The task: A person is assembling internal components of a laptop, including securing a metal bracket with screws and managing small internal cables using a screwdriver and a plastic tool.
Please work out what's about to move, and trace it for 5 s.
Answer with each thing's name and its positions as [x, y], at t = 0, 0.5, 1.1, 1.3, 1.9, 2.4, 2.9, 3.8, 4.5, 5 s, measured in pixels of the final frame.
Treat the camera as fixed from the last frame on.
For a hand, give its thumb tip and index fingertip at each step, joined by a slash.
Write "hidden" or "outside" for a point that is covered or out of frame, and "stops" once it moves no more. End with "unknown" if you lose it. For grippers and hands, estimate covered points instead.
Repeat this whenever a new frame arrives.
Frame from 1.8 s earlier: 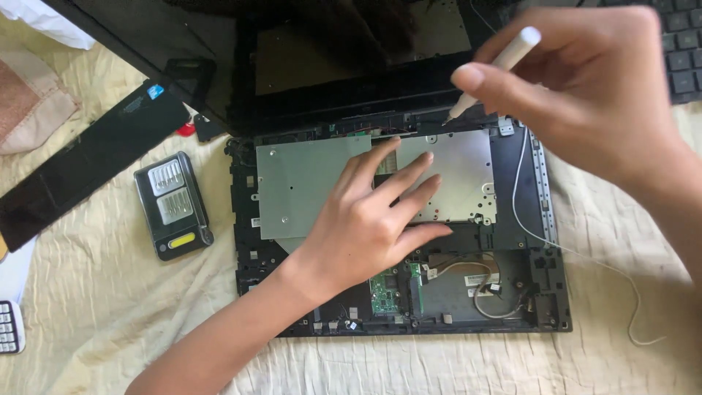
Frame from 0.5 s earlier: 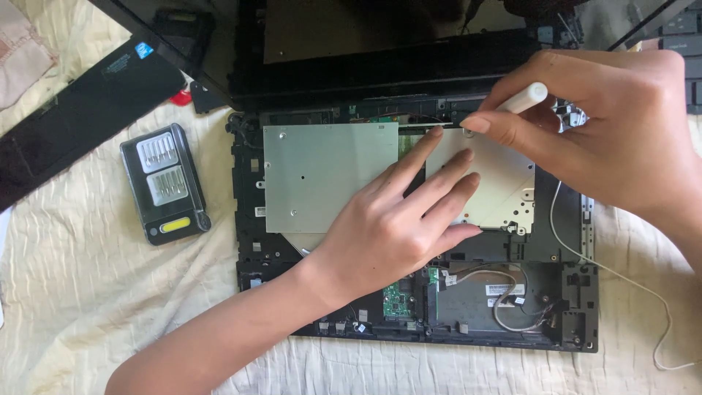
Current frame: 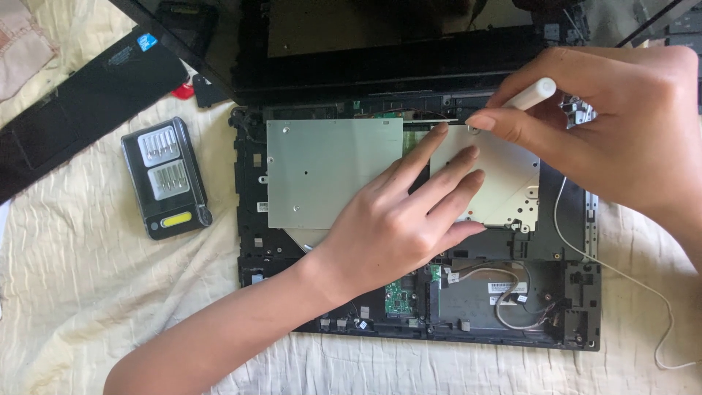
white precision screwdriver: [518, 103] [527, 109] [546, 91] [549, 89] [549, 90] [551, 87] [549, 90] [550, 94] stops
right hand: [470, 111]/[500, 106] [469, 111]/[523, 99] [508, 108]/[516, 96] [509, 99]/[518, 95] [511, 100]/[520, 95] [515, 101]/[522, 95] [512, 104]/[520, 97] [507, 107]/[517, 99] [507, 104]/[518, 96] [502, 111]/[515, 105]

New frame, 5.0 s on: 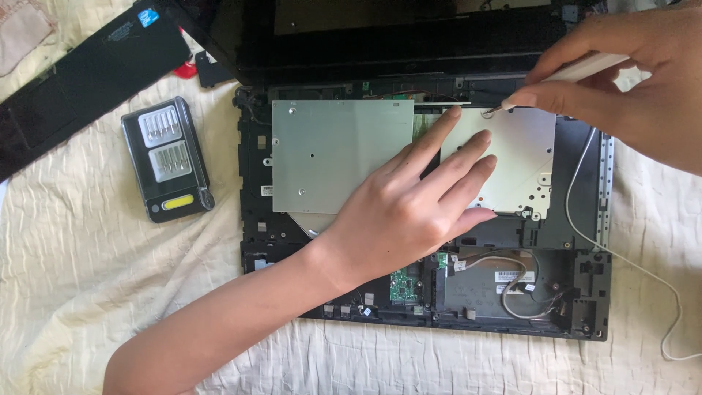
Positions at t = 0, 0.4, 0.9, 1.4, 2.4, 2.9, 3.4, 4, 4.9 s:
white precision screwdriver: [560, 79] [566, 73] [555, 82] [553, 89] [552, 89] [551, 88] [546, 88] [566, 77] [556, 153]
tiny screw: [487, 113] [490, 103] [487, 114] [487, 115] [486, 114] [485, 115] [483, 114] [493, 128] hidden
left hand: [494, 210]/[484, 166] [494, 210]/[483, 166] [493, 208]/[484, 166] [493, 209]/[484, 166] [492, 212]/[480, 164] [490, 211]/[480, 164] [490, 211]/[480, 164] [478, 199]/[480, 150] [466, 141]/[460, 134]
right hand: [513, 93]/[526, 86] [517, 95]/[536, 75] [528, 94]/[522, 85] [527, 98]/[517, 94] [528, 98]/[521, 93] [525, 96]/[518, 94] [520, 98]/[511, 95] [541, 79]/[546, 85] [544, 173]/[525, 171]

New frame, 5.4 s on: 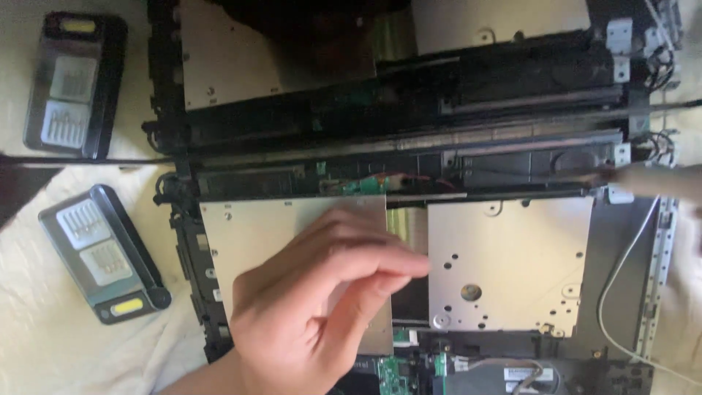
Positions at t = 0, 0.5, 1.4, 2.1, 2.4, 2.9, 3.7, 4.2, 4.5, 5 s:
white precision screwdriver: [664, 182] [577, 275] [589, 307] [580, 324] [600, 307] [691, 240] [572, 219] [579, 227] [566, 226] [552, 221]
tiny screw: hidden [428, 270] [426, 297] [422, 307] [427, 259] [534, 220] [490, 228] hidden hidden hidden
left hand: [407, 262]/[417, 262] [384, 304]/[406, 293] [388, 360]/[413, 336] [387, 375]/[414, 342] outside/[419, 305] [509, 365]/[486, 290] [501, 344]/[481, 281] [488, 336]/[483, 280] [489, 336]/[487, 275] [492, 346]/[485, 283]
right hand: [601, 260]/[574, 256] [550, 303]/[569, 282] [568, 327]/[597, 284] [531, 355]/[561, 286] [551, 339]/[585, 266] [626, 251]/[630, 203] [517, 252]/[546, 175] [489, 221]/[580, 209] [500, 203]/[588, 217] [493, 206]/[518, 154]

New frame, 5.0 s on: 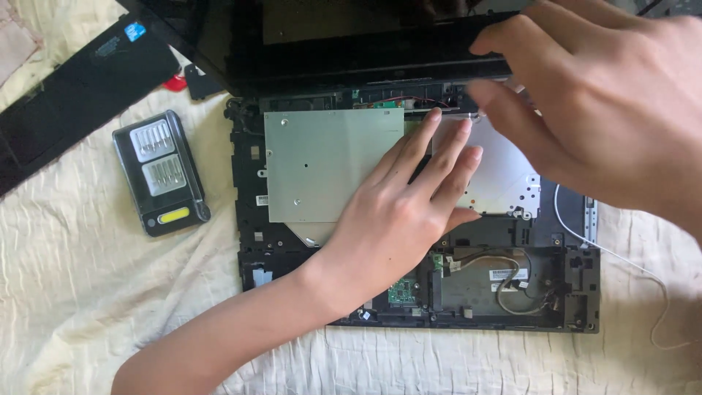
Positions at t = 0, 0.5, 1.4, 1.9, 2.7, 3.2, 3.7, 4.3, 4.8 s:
left hand: [480, 214]/[474, 147] [483, 212]/[479, 144] [486, 213]/[490, 148] [488, 211]/[496, 151] [488, 210]/[484, 152] [484, 213]/[480, 151] [484, 212]/[480, 151] [487, 211]/[482, 148] [489, 209]/[486, 152]
right hand: [478, 76]/[492, 46] [490, 82]/[468, 40] [512, 65]/[515, 77] [523, 78]/[510, 90] [469, 77]/[484, 42] [461, 62]/[530, 86] [471, 97]/[483, 80] [484, 77]/[522, 83] [502, 93]/[518, 68]

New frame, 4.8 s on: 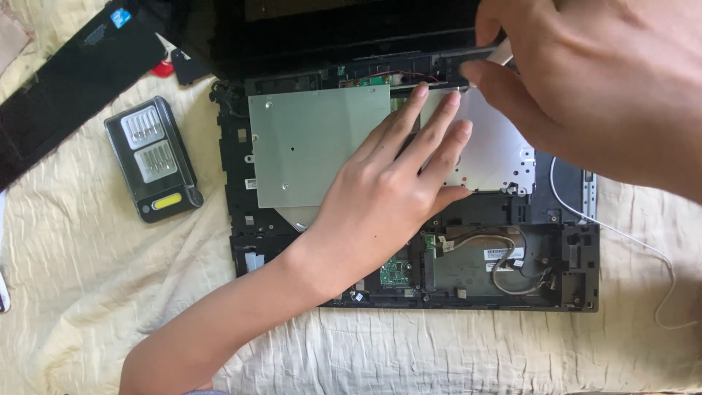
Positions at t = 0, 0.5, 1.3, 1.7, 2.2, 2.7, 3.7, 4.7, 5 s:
white precision screwdriver: [502, 53] [501, 61] [516, 30] [496, 62] [493, 64] [491, 67] hidden outside outside
left hand: [470, 186]/[462, 126] [469, 187]/[459, 125] [469, 186]/[463, 123] [470, 185]/[460, 124] [471, 187]/[460, 121] [471, 186]/[460, 118] [470, 187]/[468, 119] [462, 192]/[480, 127] [462, 192]/[472, 126]
right hand: [478, 61]/[494, 34] [474, 64]/[492, 67] [469, 64]/[498, 33] [472, 61]/[492, 53] [439, 54]/[524, 47] [468, 68]/[505, 67] [480, 68]/[539, 84] outside outside

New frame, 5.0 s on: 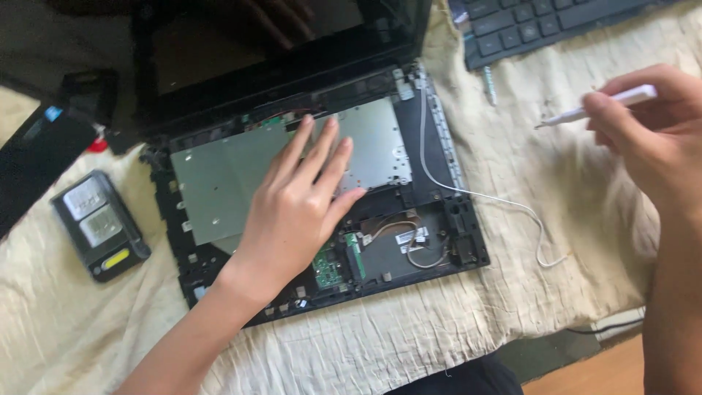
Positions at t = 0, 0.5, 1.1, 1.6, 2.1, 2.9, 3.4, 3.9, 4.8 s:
white precision screwdriver: [598, 108] [451, 109] [456, 170] [461, 187] [523, 195] [519, 195] [522, 188] [452, 205] [369, 189]
tiny screw: [536, 127] [371, 159] [348, 196] [353, 206] [404, 216] [396, 221] [396, 209] hidden hidden
left hand: [360, 194]/[349, 143] [322, 201]/[294, 144] [306, 210]/[300, 207] [300, 230]/[297, 214] [295, 257]/[290, 239] [287, 266]/[281, 250] [292, 262]/[280, 252] [277, 256]/[281, 240] [307, 235]/[304, 227]
right hand: [592, 93]/[605, 95] [437, 99]/[445, 111] [456, 183]/[452, 166] [480, 198]/[465, 192] [510, 201]/[502, 191] [537, 219]/[502, 187] [519, 198]/[500, 181] [445, 231]/[434, 187] [367, 172]/[363, 193]

